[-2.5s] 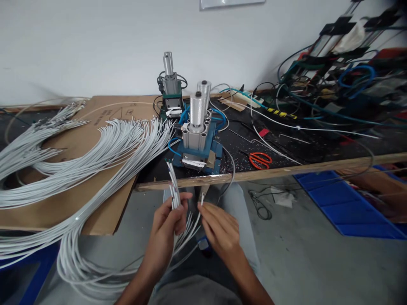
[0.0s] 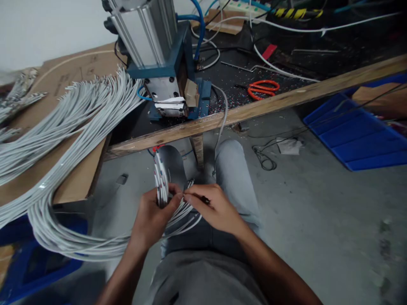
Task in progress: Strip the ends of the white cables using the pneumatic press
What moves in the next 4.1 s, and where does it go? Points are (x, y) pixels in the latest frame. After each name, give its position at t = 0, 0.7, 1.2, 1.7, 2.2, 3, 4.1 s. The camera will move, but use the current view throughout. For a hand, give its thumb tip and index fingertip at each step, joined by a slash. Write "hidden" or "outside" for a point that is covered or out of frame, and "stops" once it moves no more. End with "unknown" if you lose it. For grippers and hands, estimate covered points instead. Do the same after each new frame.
bundle of white cables: (162, 186) (155, 189) (152, 188) (148, 189) (163, 188) (155, 188) (157, 181)
single white cable: (196, 220) (180, 234) (177, 231) (182, 224) (188, 224) (179, 229) (181, 223)
left hand: (179, 192)/(177, 199) (175, 184)/(172, 194) (170, 184)/(170, 194) (171, 193)/(170, 198) (182, 206)/(179, 209) (174, 182)/(172, 192) (174, 177)/(173, 186)
right hand: (185, 196)/(187, 207) (175, 190)/(168, 198) (173, 188)/(166, 193) (178, 199)/(176, 200) (182, 208)/(184, 214) (176, 187)/(169, 194) (178, 183)/(172, 189)

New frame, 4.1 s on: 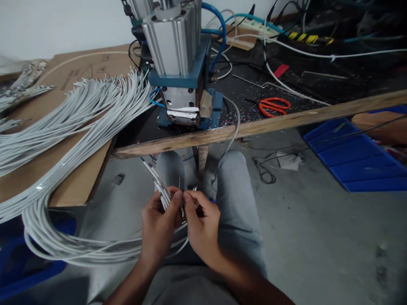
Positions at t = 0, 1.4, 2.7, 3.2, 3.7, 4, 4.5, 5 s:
bundle of white cables: (163, 191) (162, 193) (157, 173) (94, 147) (97, 145) (102, 145) (106, 145) (111, 147)
single white cable: (186, 241) (184, 242) (187, 203) (183, 147) (179, 138) stops
left hand: (183, 189)/(178, 197) (180, 192)/(176, 197) (180, 170)/(174, 181) (125, 133)/(132, 143) (134, 131)/(125, 158) (132, 134)/(131, 152) (133, 136)/(131, 163) (137, 139)/(133, 163)
right hand: (185, 196)/(176, 200) (183, 198)/(175, 201) (194, 200)/(179, 188) (190, 139)/(182, 129) (185, 132)/(179, 119) (186, 130)/(179, 117) stops

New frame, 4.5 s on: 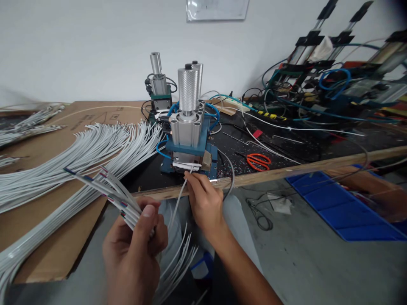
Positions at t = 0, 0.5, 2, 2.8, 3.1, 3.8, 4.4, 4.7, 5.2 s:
bundle of white cables: (128, 210) (131, 211) (153, 215) (186, 237) (171, 232) (192, 272) (173, 243) (168, 245) (158, 251)
single white cable: (182, 190) (182, 190) (196, 219) hidden hidden hidden hidden hidden hidden
single white cable: hidden hidden hidden (195, 248) (198, 279) outside outside outside outside
left hand: (157, 203)/(145, 226) (157, 203)/(146, 225) (169, 221)/(172, 217) (199, 248)/(199, 259) (186, 238)/(179, 260) (192, 300)/outside (187, 248)/(181, 257) (189, 265)/(184, 270) (177, 247)/(170, 259)
right hand: (190, 182)/(185, 172) (189, 181)/(185, 171) (200, 221)/(194, 209) (198, 238)/(193, 243) (202, 254)/(193, 257) (194, 302)/outside (194, 255)/(185, 267) (187, 274)/(188, 286) (181, 250)/(168, 260)

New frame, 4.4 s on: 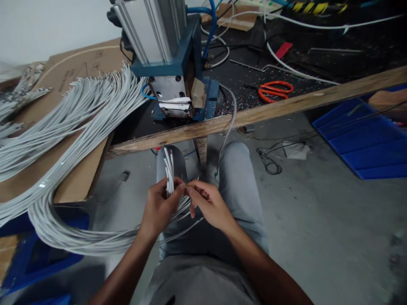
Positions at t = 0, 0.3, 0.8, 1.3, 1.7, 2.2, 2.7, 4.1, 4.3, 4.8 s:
bundle of white cables: (170, 180) (165, 181) (155, 185) (151, 185) (152, 185) (153, 181) (159, 181) (40, 138) (42, 132) (58, 133)
single white cable: (195, 222) (195, 223) (178, 232) (176, 232) (176, 232) (176, 233) (178, 231) (175, 140) (175, 137) (173, 135)
left hand: (181, 182)/(179, 189) (184, 194)/(181, 197) (171, 181)/(169, 191) (169, 183)/(169, 191) (170, 184)/(170, 190) (172, 181)/(169, 189) (176, 183)/(173, 184) (90, 122)/(93, 135) (91, 122)/(93, 134) (108, 126)/(105, 141)
right hand: (189, 187)/(185, 196) (182, 200)/(186, 207) (174, 183)/(169, 192) (172, 185)/(167, 191) (173, 185)/(167, 192) (170, 187)/(166, 193) (175, 185)/(171, 191) (182, 131)/(177, 123) (182, 126)/(177, 119) (182, 123)/(176, 113)

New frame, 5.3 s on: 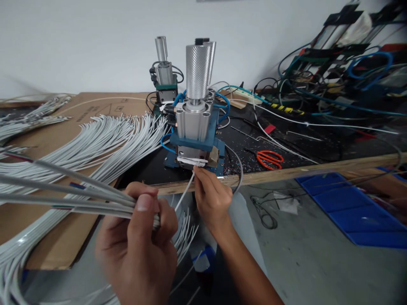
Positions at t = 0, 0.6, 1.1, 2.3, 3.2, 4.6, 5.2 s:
bundle of white cables: (116, 204) (120, 203) (121, 202) (192, 225) (186, 236) (176, 236) (168, 242)
single white cable: hidden hidden hidden hidden (210, 284) (200, 300) (187, 279)
left hand: (149, 195)/(153, 203) (154, 188)/(159, 206) (162, 191)/(154, 201) (203, 238)/(197, 247) (205, 248)/(197, 250) (194, 236)/(187, 240) (186, 237)/(184, 243)
right hand: (196, 178)/(194, 167) (196, 177)/(194, 168) (197, 178)/(194, 168) (207, 228)/(197, 220) (203, 261)/(199, 265) (202, 237)/(188, 244) (191, 242)/(178, 246)

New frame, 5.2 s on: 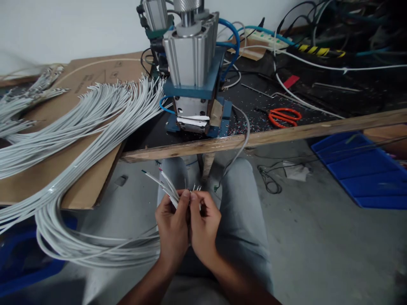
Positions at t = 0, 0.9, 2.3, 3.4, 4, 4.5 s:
bundle of white cables: (172, 194) (172, 195) (166, 167) (131, 148) (136, 150) (137, 151)
single white cable: (189, 220) (189, 211) (194, 201) (189, 150) stops
left hand: (188, 190)/(187, 196) (188, 191)/(187, 197) (184, 168)/(181, 175) (154, 141)/(155, 145) (154, 143)/(158, 148) (156, 142)/(160, 149)
right hand: (192, 194)/(183, 199) (191, 195)/(184, 202) (199, 198)/(186, 188) (197, 138)/(190, 126) stops

